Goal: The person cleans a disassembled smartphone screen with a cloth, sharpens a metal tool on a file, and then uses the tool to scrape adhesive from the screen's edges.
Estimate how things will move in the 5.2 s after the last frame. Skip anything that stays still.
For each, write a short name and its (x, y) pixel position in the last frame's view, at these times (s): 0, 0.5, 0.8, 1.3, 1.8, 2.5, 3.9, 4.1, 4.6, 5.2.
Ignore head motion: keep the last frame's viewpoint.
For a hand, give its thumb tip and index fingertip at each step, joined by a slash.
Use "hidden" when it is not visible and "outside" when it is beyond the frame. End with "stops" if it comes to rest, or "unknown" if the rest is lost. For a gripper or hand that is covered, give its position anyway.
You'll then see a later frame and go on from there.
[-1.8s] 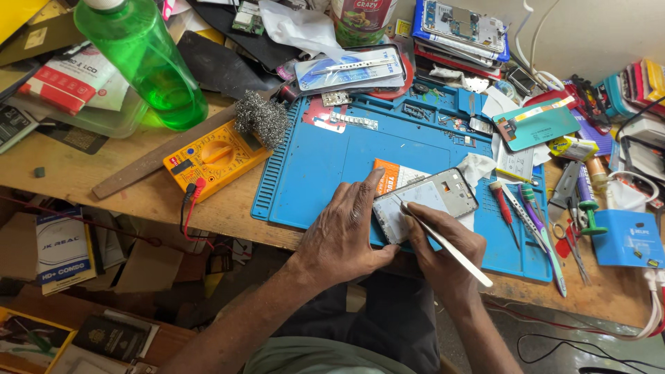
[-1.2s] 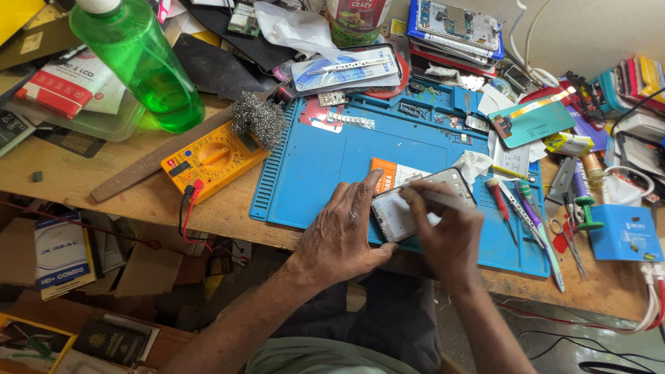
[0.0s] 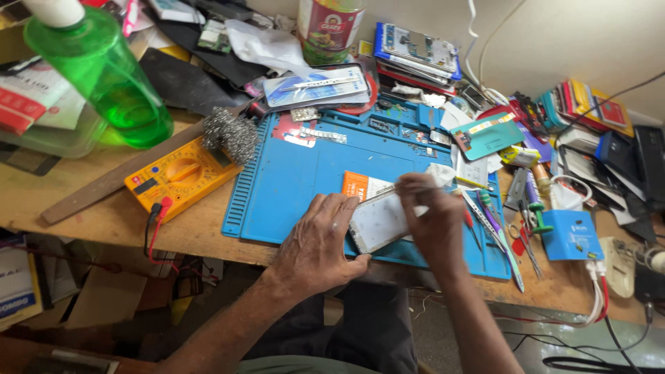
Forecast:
plain steel tweezers: (428, 189) (438, 185) (423, 196) (463, 179) (532, 210) (528, 236) (476, 202) (476, 202) hidden hidden
long rusty metal file: (130, 169) (130, 169) (130, 169) (130, 169) (130, 169) (130, 169) (130, 169) (130, 169) (130, 169) (92, 147)
small crumpled white cloth: (441, 175) (441, 175) (441, 175) (441, 175) (441, 175) (441, 175) (392, 200) (467, 197) (454, 193) (483, 221)
perforated steel tweezers: (481, 218) (481, 218) (481, 218) (481, 218) (481, 218) (527, 211) (505, 215) stops
left hand: (365, 258)/(354, 198) (361, 258)/(352, 202) (363, 260)/(352, 207) (365, 260)/(354, 205) (361, 255)/(362, 194) (363, 252)/(370, 192) (365, 244)/(384, 219) (367, 246)/(384, 219) (365, 244)/(381, 219) (67, 210)/(68, 175)
right hand: (405, 184)/(407, 177) (414, 182)/(414, 175) (402, 194)/(399, 187) (431, 176)/(438, 171) (530, 229)/(542, 220) (519, 223)/(522, 220) (395, 197)/(393, 192) (452, 194)/(454, 189) (460, 203)/(460, 195) (481, 215)/(490, 182)

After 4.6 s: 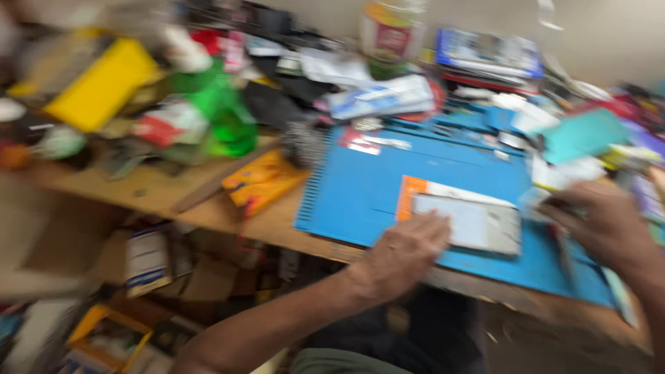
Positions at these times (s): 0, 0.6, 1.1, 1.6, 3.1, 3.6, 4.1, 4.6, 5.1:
disassembled smartphone screen frame: (465, 224) (462, 221) (462, 221) (462, 221) (492, 223) (492, 217) stops
plain steel tweezers: hidden hidden hidden (580, 270) (591, 320) (434, 290) (389, 220) (369, 227) (407, 188)
long rusty metal file: (226, 175) (214, 159) (205, 147) (227, 173) (366, 211) (366, 211) (371, 203) (369, 199) (364, 194)
small crumpled white cloth: (535, 205) (553, 227) stops
left hand: (427, 247)/(445, 224) (201, 199)/(203, 175) (191, 226)/(192, 203) (162, 247)/(181, 188) (452, 237)/(472, 208) (398, 279)/(405, 278) (335, 247)/(345, 219) (331, 244)/(344, 218) (332, 242)/(340, 218)
right hand: (547, 219)/(548, 210) (568, 230)/(582, 194) (573, 268)/(579, 232) (567, 268)/(572, 237) (561, 314)/(562, 306) (465, 323)/(463, 294) (409, 233)/(389, 213) (409, 237)/(379, 208) (414, 230)/(411, 223)

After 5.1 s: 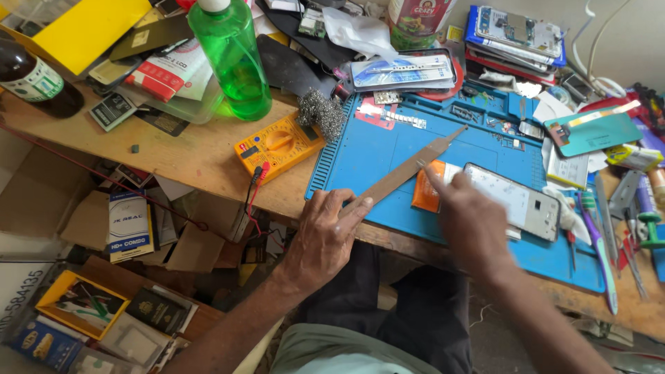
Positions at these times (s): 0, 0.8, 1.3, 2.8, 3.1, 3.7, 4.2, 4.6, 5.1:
plain steel tweezers: (430, 175) (413, 208) (435, 182) (410, 192) (416, 189) (392, 204) (430, 181) (435, 179) (405, 196)
right hand: (431, 218)/(428, 210) (428, 218)/(404, 183) (439, 213)/(420, 180) (437, 214)/(419, 186) (436, 220)/(410, 185) (427, 223)/(410, 192) (435, 224)/(421, 195) (439, 214)/(420, 183) (434, 213)/(415, 189)

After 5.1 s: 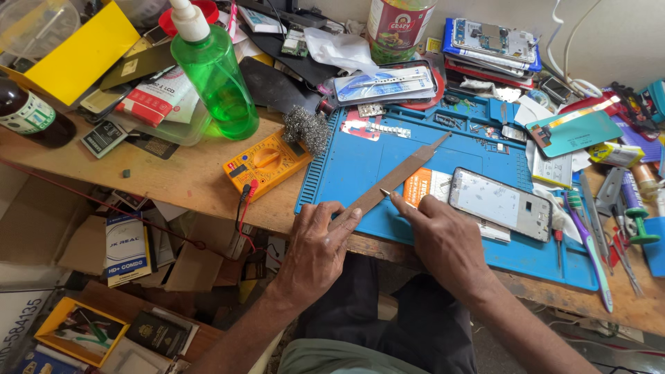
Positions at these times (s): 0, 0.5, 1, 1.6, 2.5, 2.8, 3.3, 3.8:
plain steel tweezers: (394, 198) (394, 191) (381, 211) (396, 191) (399, 187) (402, 190) (397, 187) (393, 196)
right hand: (423, 214)/(403, 192) (398, 246)/(391, 196) (415, 221)/(400, 203) (428, 213)/(402, 185) (425, 211)/(401, 183) (414, 200)/(405, 176) (417, 201)/(400, 180) (417, 217)/(392, 189)

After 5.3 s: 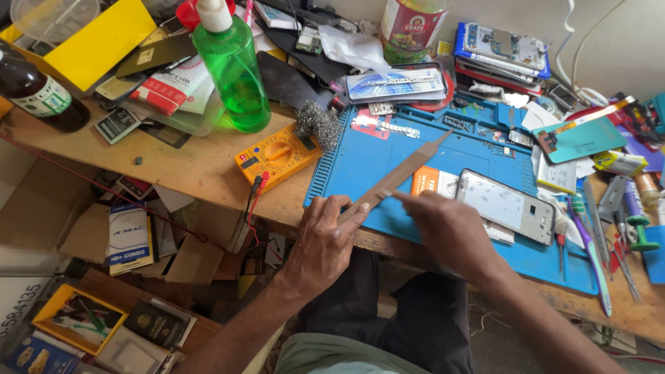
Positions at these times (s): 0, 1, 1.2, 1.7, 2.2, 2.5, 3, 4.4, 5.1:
plain steel tweezers: (393, 195) (417, 249) (411, 229) (408, 190) (386, 209) (419, 179) (395, 199) (418, 203) (401, 192)
left hand: (353, 230)/(366, 205) (401, 226)/(400, 224) (397, 230)/(389, 213) (348, 230)/(358, 204) (351, 231)/(361, 207) (350, 231)/(361, 207) (352, 231)/(362, 205) (396, 234)/(392, 207) (355, 232)/(356, 211)
right hand: (420, 210)/(407, 194) (422, 237)/(405, 237) (418, 234)/(409, 229) (414, 212)/(404, 192) (418, 220)/(401, 195) (420, 222)/(417, 203) (420, 213)/(403, 191) (426, 226)/(424, 202) (422, 223)/(408, 195)

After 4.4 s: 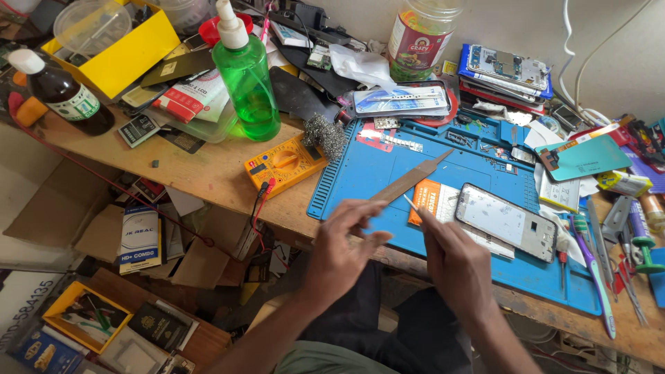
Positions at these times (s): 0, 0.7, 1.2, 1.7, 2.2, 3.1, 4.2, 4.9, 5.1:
plain steel tweezers: (415, 209) (401, 198) (392, 209) (425, 194) (395, 211) (423, 262) (403, 202) (408, 191) (410, 192)
left hand: (391, 238)/(388, 212) (353, 236)/(354, 215) (351, 236)/(354, 215) (351, 236)/(354, 216) (353, 237)/(356, 214) (413, 247)/(413, 246) (355, 241)/(354, 213) (351, 234)/(353, 216) (352, 235)/(353, 218)
right hand: (423, 232)/(420, 208) (421, 229)/(407, 201) (415, 223)/(400, 199) (422, 215)/(409, 191) (419, 224)/(403, 202) (436, 264)/(420, 253) (413, 215)/(406, 202) (411, 227)/(408, 226) (413, 227)/(412, 226)

